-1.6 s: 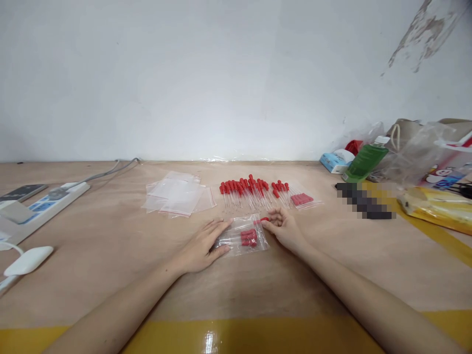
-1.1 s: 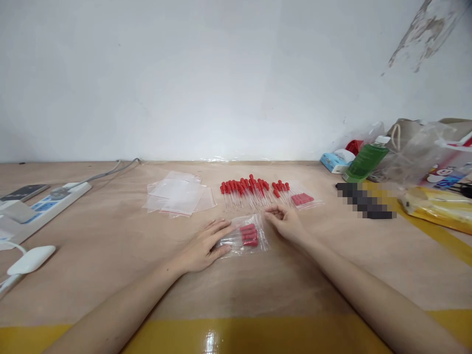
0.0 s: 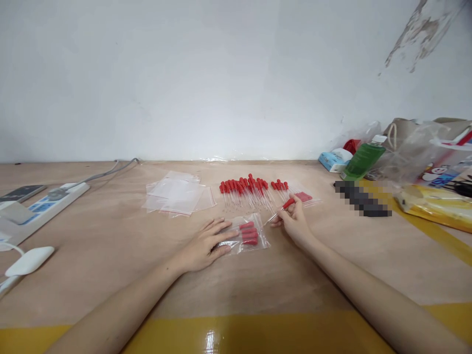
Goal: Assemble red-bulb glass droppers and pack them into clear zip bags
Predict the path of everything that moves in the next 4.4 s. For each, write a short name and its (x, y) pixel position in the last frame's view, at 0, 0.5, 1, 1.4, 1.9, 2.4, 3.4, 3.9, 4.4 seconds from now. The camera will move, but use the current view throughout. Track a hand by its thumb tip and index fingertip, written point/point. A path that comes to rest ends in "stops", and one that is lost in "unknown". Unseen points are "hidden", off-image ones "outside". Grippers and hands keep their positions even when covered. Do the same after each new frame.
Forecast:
clear zip bag: (242, 234) (242, 234) (241, 235) (242, 236) (244, 237) (244, 237) (246, 238) (278, 212) (299, 194)
red-bulb glass dropper: (280, 211) (276, 216) (256, 229) (241, 233) hidden hidden hidden hidden hidden
left hand: (230, 248)/(239, 234) (230, 248)/(239, 234) (230, 247)/(238, 227) (230, 247)/(237, 226) (231, 249)/(241, 231) (231, 249)/(239, 231) (231, 249)/(240, 231) (202, 215)/(200, 202) (195, 212)/(197, 207)
right hand: (277, 210)/(290, 193) (275, 211)/(282, 206) (264, 230)/(261, 225) (261, 225)/(257, 215) (252, 223)/(259, 228) (258, 227)/(258, 231) (251, 226)/(255, 228) unknown

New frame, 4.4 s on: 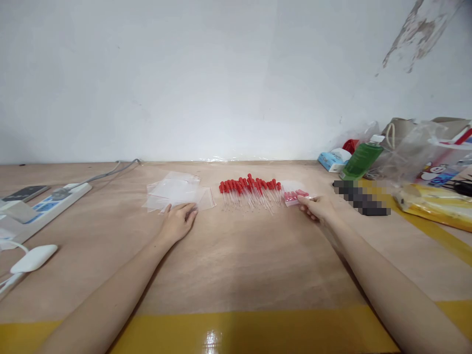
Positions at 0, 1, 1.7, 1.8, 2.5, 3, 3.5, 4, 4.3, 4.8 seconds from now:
clear zip bag: (181, 198) (235, 224) (234, 254) (230, 264) (234, 238) (233, 237) (232, 236) (240, 232) (241, 232) (244, 231)
red-bulb glass dropper: hidden (284, 188) (283, 203) (276, 208) (273, 218) (264, 221) (246, 233) (247, 231) (242, 236) (243, 236)
left hand: (195, 211)/(197, 206) (219, 239)/(224, 229) (235, 256)/(238, 235) (227, 253)/(243, 246) (232, 255)/(242, 233) (232, 255)/(244, 234) (233, 251)/(242, 229) (225, 244)/(234, 230) (225, 243)/(235, 229) (225, 240)/(235, 233)
right hand: (297, 195)/(303, 205) (279, 187)/(281, 184) (279, 198)/(278, 198) (276, 203)/(281, 193) (277, 206)/(281, 204) (269, 211)/(270, 210) (258, 232)/(252, 229) (260, 228)/(258, 225) (259, 233)/(260, 231) (275, 197)/(271, 198)

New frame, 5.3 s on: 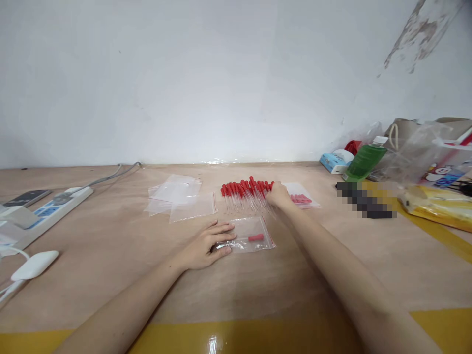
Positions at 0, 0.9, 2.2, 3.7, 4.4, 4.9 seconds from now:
red-bulb glass dropper: (274, 194) (270, 226) (247, 238) stops
red-bulb glass dropper: hidden hidden (280, 190) (248, 231) stops
left hand: (230, 250)/(239, 236) (232, 253)/(239, 228) (230, 254)/(240, 238) (231, 254)/(238, 227) (230, 251)/(227, 245) (230, 254)/(238, 237)
right hand: (269, 193)/(272, 186) (276, 218)/(280, 218) (272, 192)/(276, 182) (263, 230)/(260, 222) (278, 195)/(279, 189) (283, 195)/(290, 181)

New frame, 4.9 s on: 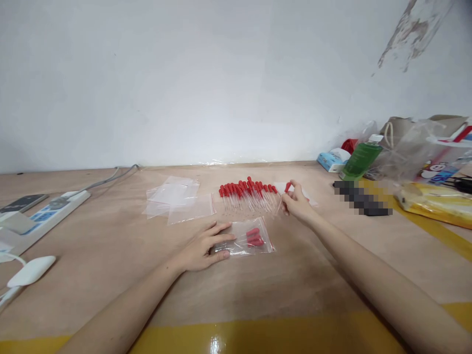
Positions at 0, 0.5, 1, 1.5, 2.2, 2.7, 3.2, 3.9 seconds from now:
red-bulb glass dropper: (284, 197) (284, 214) (279, 216) (264, 224) (244, 233) (244, 233) (244, 233) hidden
red-bulb glass dropper: hidden hidden hidden hidden hidden (278, 195) (286, 211) (254, 230)
left hand: (228, 255)/(236, 238) (228, 255)/(237, 238) (229, 255)/(236, 238) (228, 255)/(236, 228) (229, 255)/(238, 232) (228, 256)/(236, 236) unknown
right hand: (281, 195)/(288, 181) (283, 210)/(294, 202) (279, 213)/(290, 205) (270, 222)/(273, 217) (276, 210)/(273, 209) (274, 191)/(277, 192) (281, 207)/(294, 194) (264, 230)/(260, 227)

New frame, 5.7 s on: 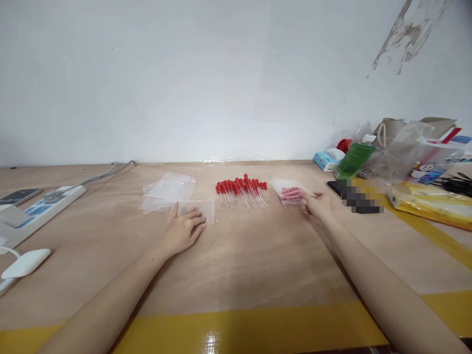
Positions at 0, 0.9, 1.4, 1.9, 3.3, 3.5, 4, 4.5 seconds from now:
clear zip bag: (193, 211) (232, 237) (234, 234) (234, 231) (240, 232) stops
red-bulb glass dropper: hidden hidden (276, 210) (252, 230) (243, 240) stops
red-bulb glass dropper: hidden hidden (274, 194) (274, 194) (274, 194) (272, 192) (274, 196) (279, 214)
left hand: (205, 225)/(209, 221) (228, 258)/(236, 239) (228, 258)/(238, 235) (225, 244)/(237, 229) (227, 249)/(237, 236) unknown

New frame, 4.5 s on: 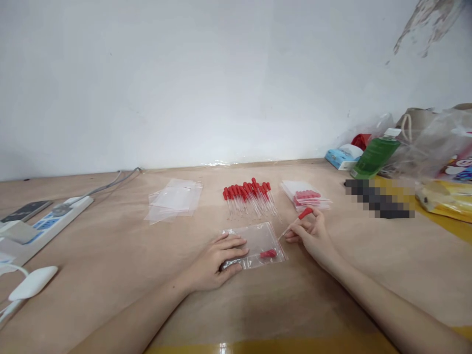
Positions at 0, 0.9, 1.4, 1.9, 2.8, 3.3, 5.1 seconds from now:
red-bulb glass dropper: (296, 223) (255, 249) stops
red-bulb glass dropper: hidden hidden hidden (273, 197) (300, 221) (284, 229) (254, 247)
left hand: (241, 268)/(251, 252) (240, 267)/(249, 241) (240, 268)/(250, 253) (240, 269)/(251, 252) (239, 268)/(251, 249) (241, 268)/(248, 238) (240, 269)/(245, 247)
right hand: (290, 223)/(307, 207) (281, 247)/(270, 244) (284, 227)/(281, 223) (263, 200)/(268, 193) (292, 217)/(306, 204) (290, 220)/(291, 215) (270, 197)/(269, 192)

